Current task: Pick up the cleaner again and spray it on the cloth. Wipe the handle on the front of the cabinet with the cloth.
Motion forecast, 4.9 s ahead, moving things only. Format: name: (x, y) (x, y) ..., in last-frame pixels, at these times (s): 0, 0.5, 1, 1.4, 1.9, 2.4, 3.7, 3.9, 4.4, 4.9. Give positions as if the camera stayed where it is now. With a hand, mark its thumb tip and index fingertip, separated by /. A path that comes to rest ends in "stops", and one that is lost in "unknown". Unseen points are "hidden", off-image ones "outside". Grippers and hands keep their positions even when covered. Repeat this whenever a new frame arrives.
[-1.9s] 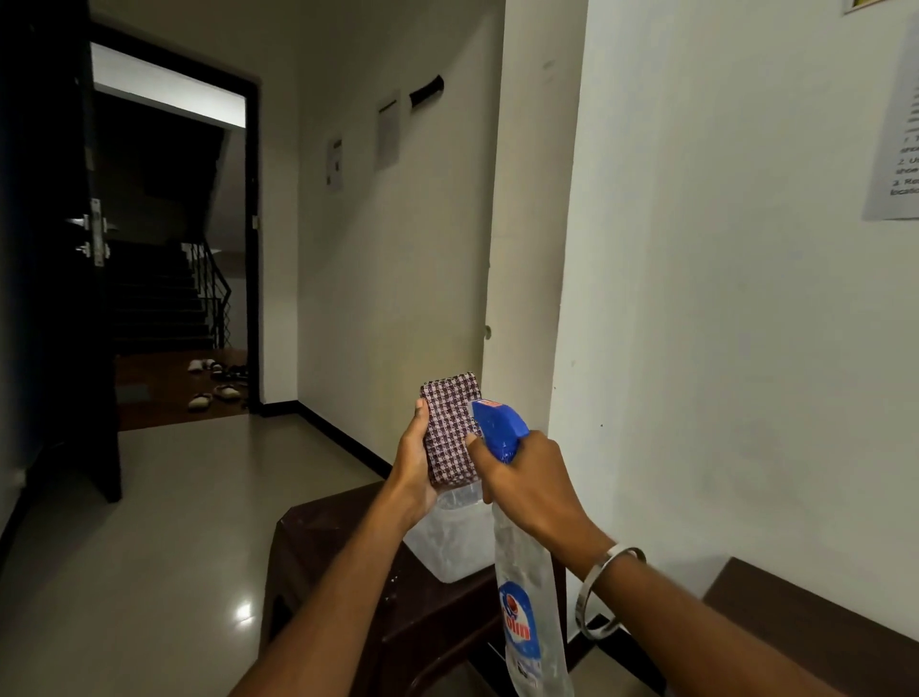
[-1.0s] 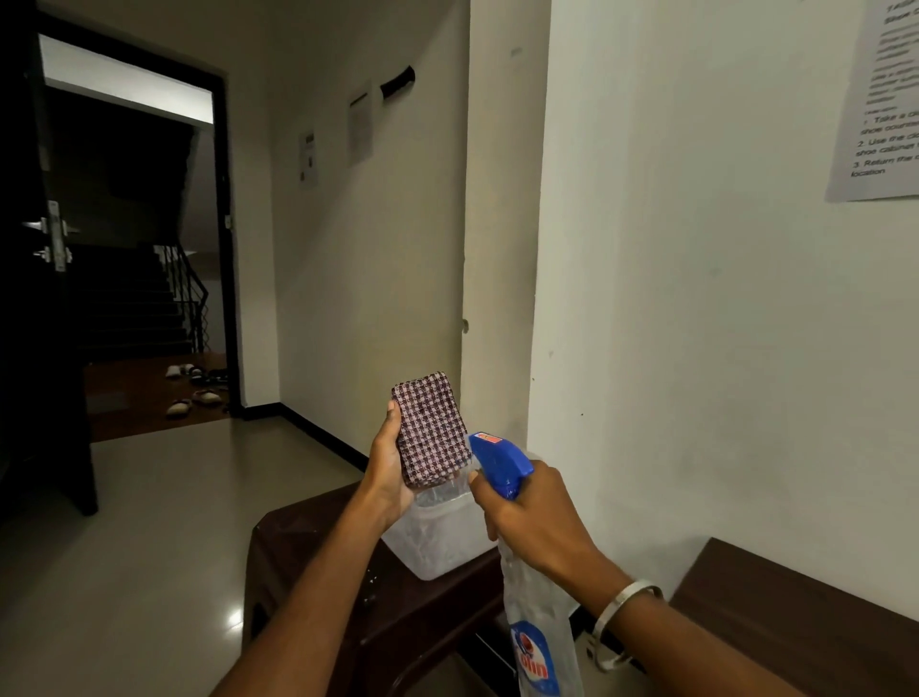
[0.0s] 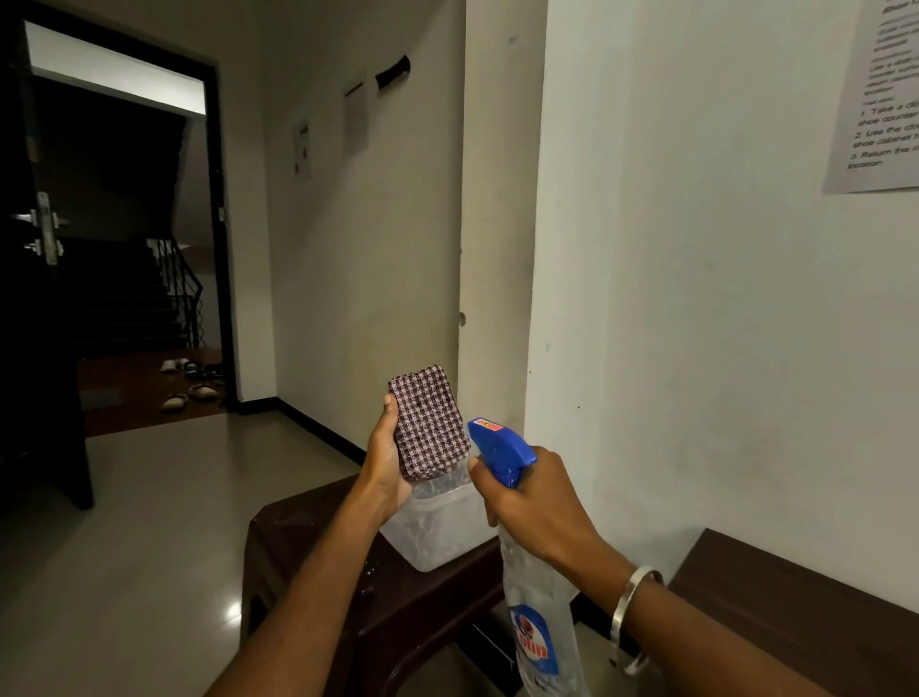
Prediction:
checkered cloth: (428, 421) (413, 415) (399, 417) (401, 419) (404, 421) (406, 419) (836, 579) (898, 651) outside outside
clear spray bottle with blue nozzle: (530, 575) (536, 479) (498, 338) (500, 400) (505, 429) (497, 427) (484, 426) (484, 426) (484, 426) hidden
left hand: (392, 398)/(422, 402) (379, 389)/(408, 393) (368, 391)/(395, 392) (368, 393)/(393, 391) (372, 395)/(396, 392) (374, 392)/(397, 393) (807, 541)/(799, 525) (876, 615)/(891, 630) outside outside
right hand: (469, 462)/(479, 473) (483, 365)/(492, 374) (463, 245)/(473, 253) (458, 331)/(470, 337) (469, 365)/(478, 361) (487, 397)/(508, 371) (822, 535)/(860, 541) (875, 614)/outside outside outside

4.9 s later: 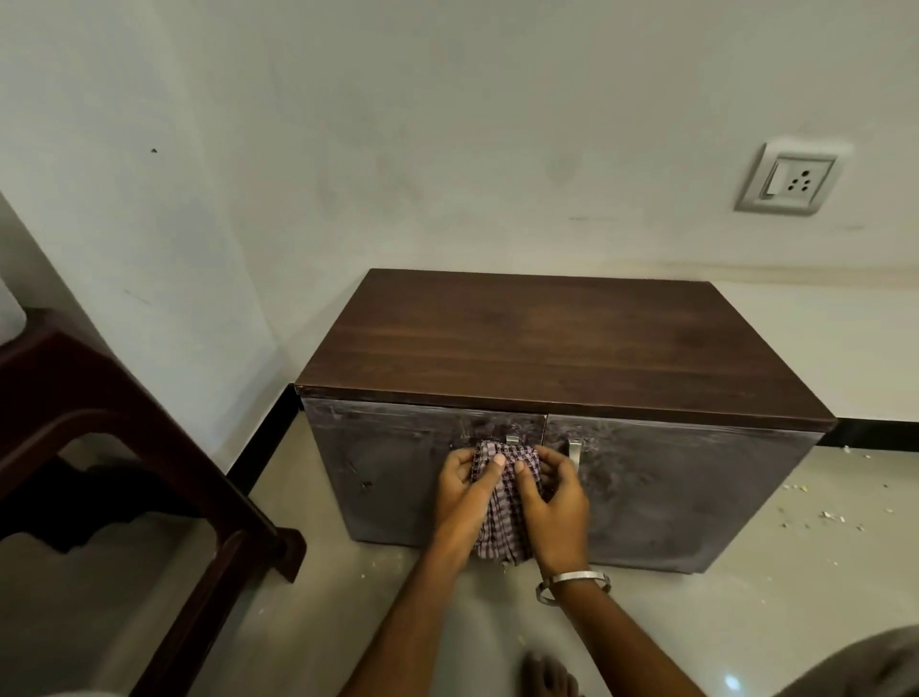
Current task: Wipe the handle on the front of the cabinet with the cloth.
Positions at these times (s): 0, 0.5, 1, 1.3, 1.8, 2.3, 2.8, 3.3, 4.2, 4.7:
checkered cloth: (504, 502) (505, 491) (503, 492) (502, 493) (499, 494) (500, 510) (500, 506) (498, 515) (495, 521) (492, 507)
left hand: (501, 460)/(490, 454) (501, 448)/(499, 452) (500, 441)/(502, 451) (500, 441)/(500, 450) (496, 442)/(499, 456) (500, 459)/(502, 462) (497, 456)/(501, 458) (497, 466)/(497, 466) (496, 483)/(479, 477) (497, 462)/(484, 459)
right hand: (519, 466)/(533, 449) (517, 449)/(521, 442) (517, 444)/(520, 437) (517, 446)/(520, 439) (513, 446)/(515, 439) (518, 470)/(521, 459) (516, 469)/(520, 457) (516, 481)/(520, 470) (513, 486)/(520, 476) (511, 462)/(521, 452)

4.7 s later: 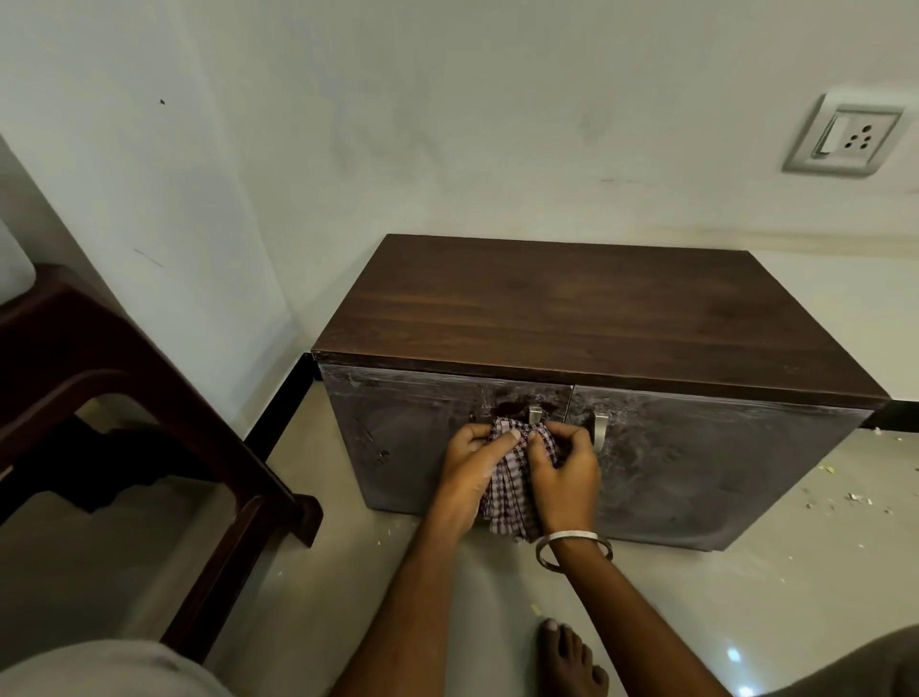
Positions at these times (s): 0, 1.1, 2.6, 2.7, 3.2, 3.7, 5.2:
checkered cloth: (514, 479) (519, 470) (587, 466) (586, 464) (588, 468) (587, 480) (573, 491)
left hand: (520, 434)/(505, 430) (520, 426)/(514, 425) (596, 426)/(596, 432) (593, 424)/(592, 430) (587, 421)/(590, 428) (586, 433)/(583, 430) (584, 462)/(588, 462)
right hand: (534, 434)/(545, 424) (541, 429)/(547, 419) (611, 418)/(625, 411) (608, 415)/(619, 409) (609, 420)/(617, 413) (607, 443)/(617, 432) (601, 446)/(613, 438)

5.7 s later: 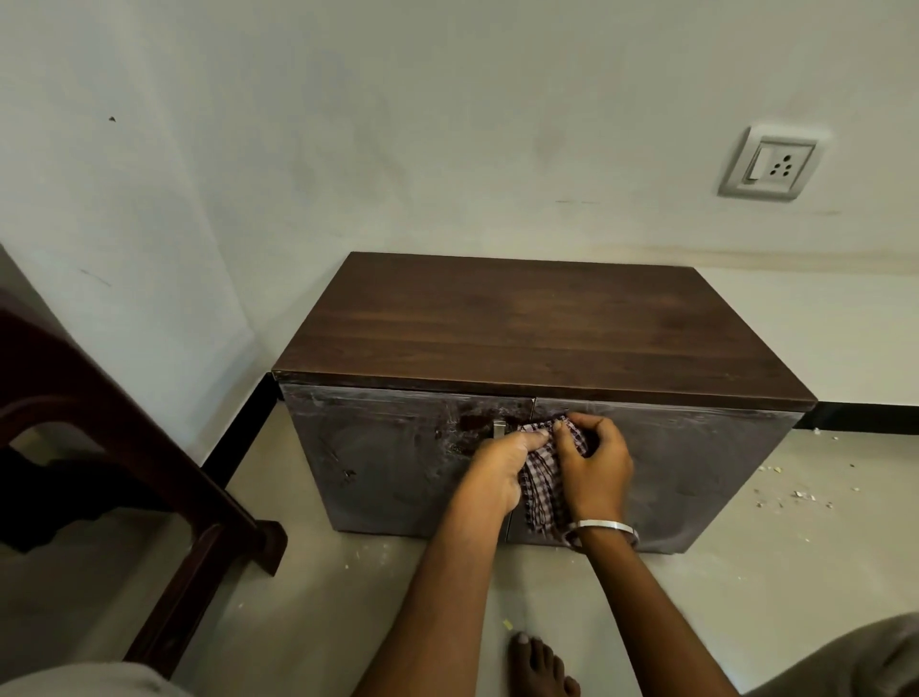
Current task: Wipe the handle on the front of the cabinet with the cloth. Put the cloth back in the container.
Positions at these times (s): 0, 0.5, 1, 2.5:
checkered cloth: (544, 476) (525, 472) (509, 418) outside
left hand: (554, 442)/(553, 447) (532, 432)/(519, 437) (495, 384)/(495, 391) outside
right hand: (560, 424)/(568, 417) (544, 418)/(556, 411) (524, 439)/(522, 423) outside

